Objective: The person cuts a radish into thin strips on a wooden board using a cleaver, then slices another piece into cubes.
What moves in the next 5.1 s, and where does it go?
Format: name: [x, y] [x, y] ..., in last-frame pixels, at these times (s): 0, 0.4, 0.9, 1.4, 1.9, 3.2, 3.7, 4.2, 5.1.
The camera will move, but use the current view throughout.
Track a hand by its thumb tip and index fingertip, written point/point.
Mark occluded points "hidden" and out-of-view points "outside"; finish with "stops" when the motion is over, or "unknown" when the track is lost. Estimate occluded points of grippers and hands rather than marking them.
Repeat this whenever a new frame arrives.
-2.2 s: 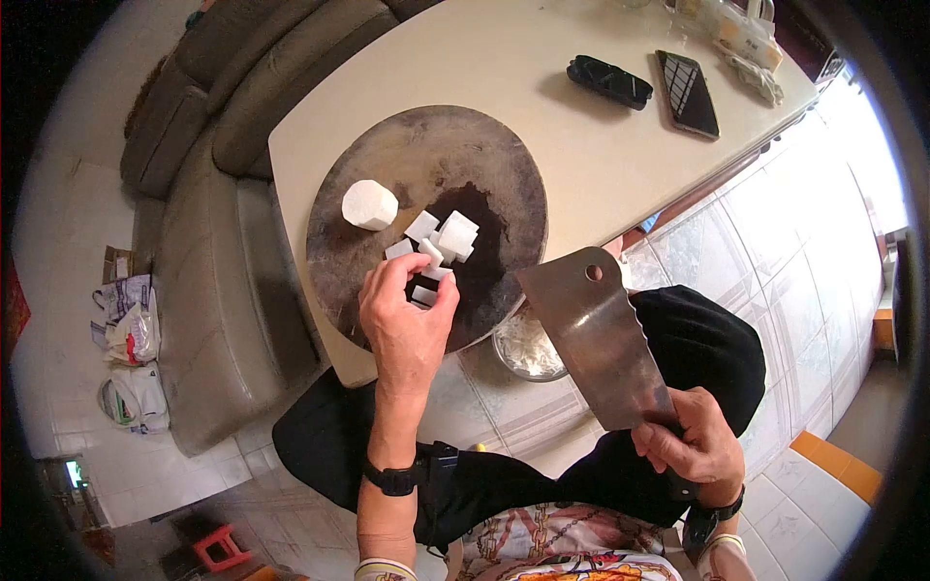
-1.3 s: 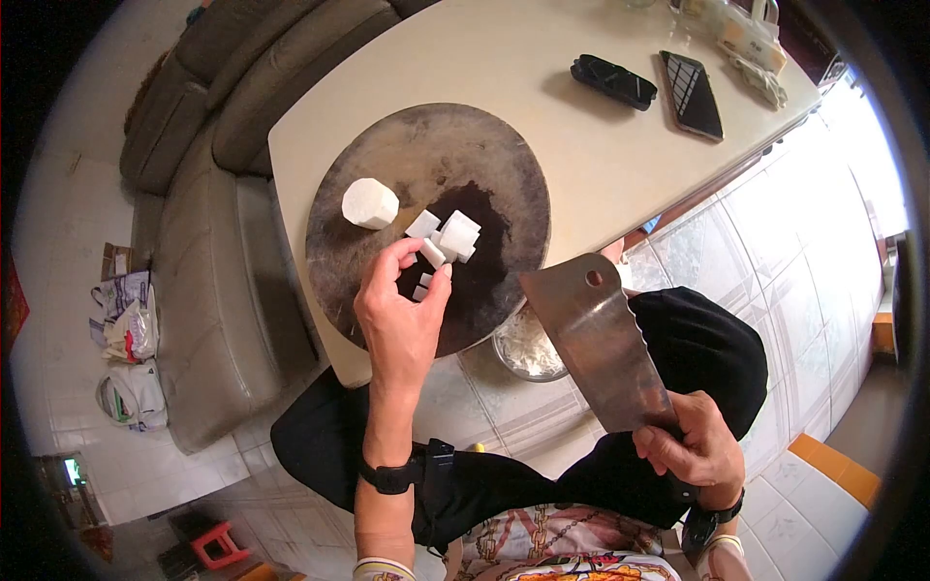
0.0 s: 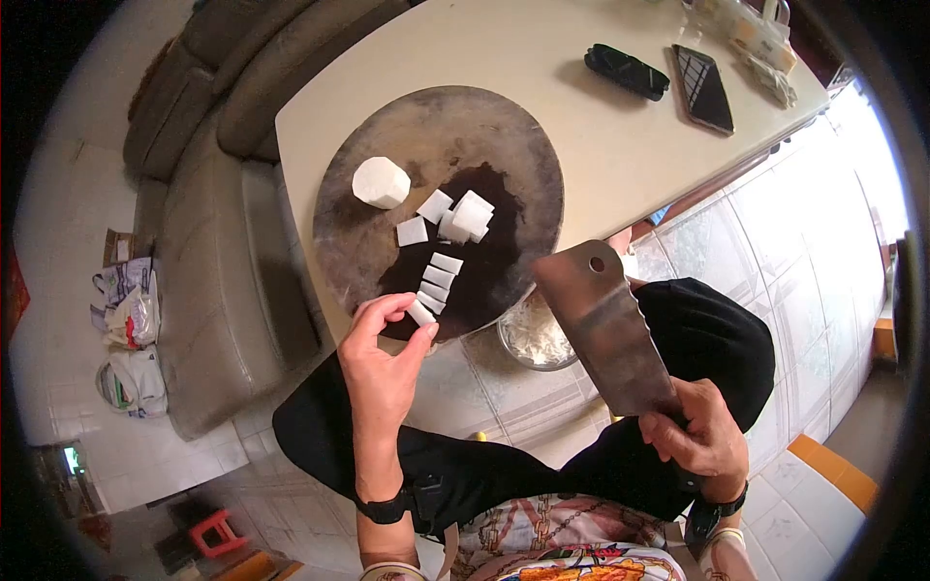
steel cleaver: [612, 341] [613, 340] [610, 340] [610, 343] [610, 343] [537, 261] [463, 279] [421, 265] [417, 268]
left hand: [431, 326]/[411, 297] [420, 322]/[407, 302] [383, 317]/[377, 306] [415, 339]/[409, 328] [412, 329]/[405, 315] [453, 311]/[449, 281] [461, 306]/[450, 286] [464, 312]/[454, 292] [461, 309]/[453, 293]
right hand: [647, 419]/[648, 420] [650, 423]/[648, 420] [649, 426]/[647, 417] [649, 426]/[648, 417] [644, 424]/[648, 417] [615, 341]/[606, 315] [569, 331]/[551, 285] [519, 309]/[505, 268] [515, 325]/[503, 280]

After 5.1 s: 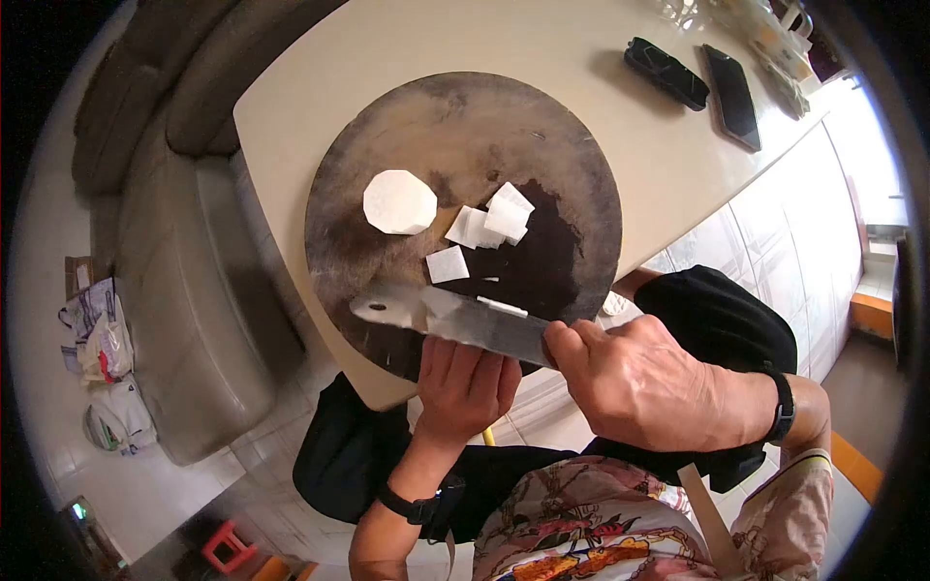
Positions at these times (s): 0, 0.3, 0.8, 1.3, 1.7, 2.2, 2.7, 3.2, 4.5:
steel cleaver: [472, 324] [470, 326] [481, 315] [486, 294] [493, 317] [492, 295] [489, 332] [457, 342] [460, 344]
right hand: [592, 386]/[579, 340] [582, 380]/[573, 346] [593, 369]/[585, 351] [591, 367]/[593, 348] [593, 378]/[594, 358] [585, 366]/[588, 348] [596, 387]/[593, 368] [567, 392]/[562, 367] [569, 399]/[568, 376]

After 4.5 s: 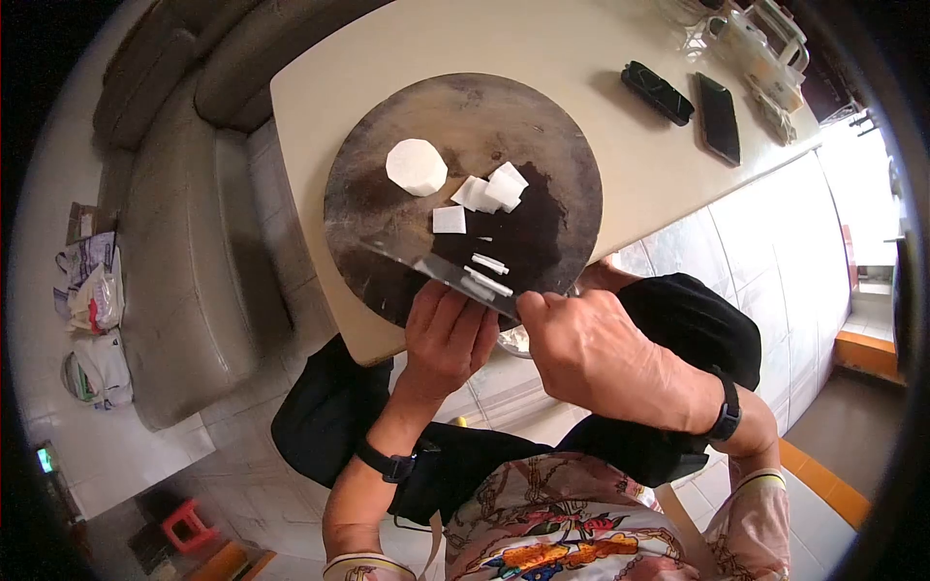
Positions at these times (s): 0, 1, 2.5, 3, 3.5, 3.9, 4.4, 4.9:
steel cleaver: [455, 280] [454, 267] [464, 290] [452, 287] [459, 292] [439, 274] [432, 270] [437, 286]
right hand: [548, 341]/[548, 319] [534, 325]/[536, 307] [551, 351]/[552, 334] [532, 338]/[532, 332] [545, 348]/[545, 333] [515, 327]/[515, 321] [515, 329]/[515, 322] [518, 348]/[520, 329]

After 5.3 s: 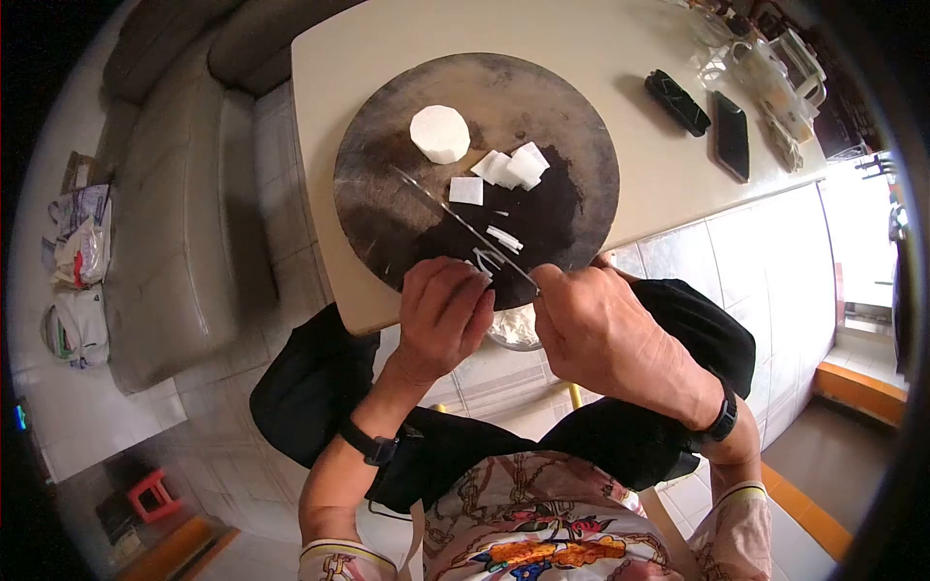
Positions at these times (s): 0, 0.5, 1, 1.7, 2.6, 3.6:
steel cleaver: [475, 234] [484, 241] [471, 266] [459, 264] [455, 256] [468, 234]
left hand: [484, 297]/[482, 280] [477, 299]/[480, 284] [472, 300]/[476, 283] [470, 304]/[474, 283] [471, 304]/[477, 285] [466, 294]/[472, 279]
right hand: [550, 315]/[559, 302] [558, 315]/[562, 306] [550, 339]/[555, 321] [538, 340]/[541, 321] [524, 327]/[528, 309] [543, 312]/[551, 302]

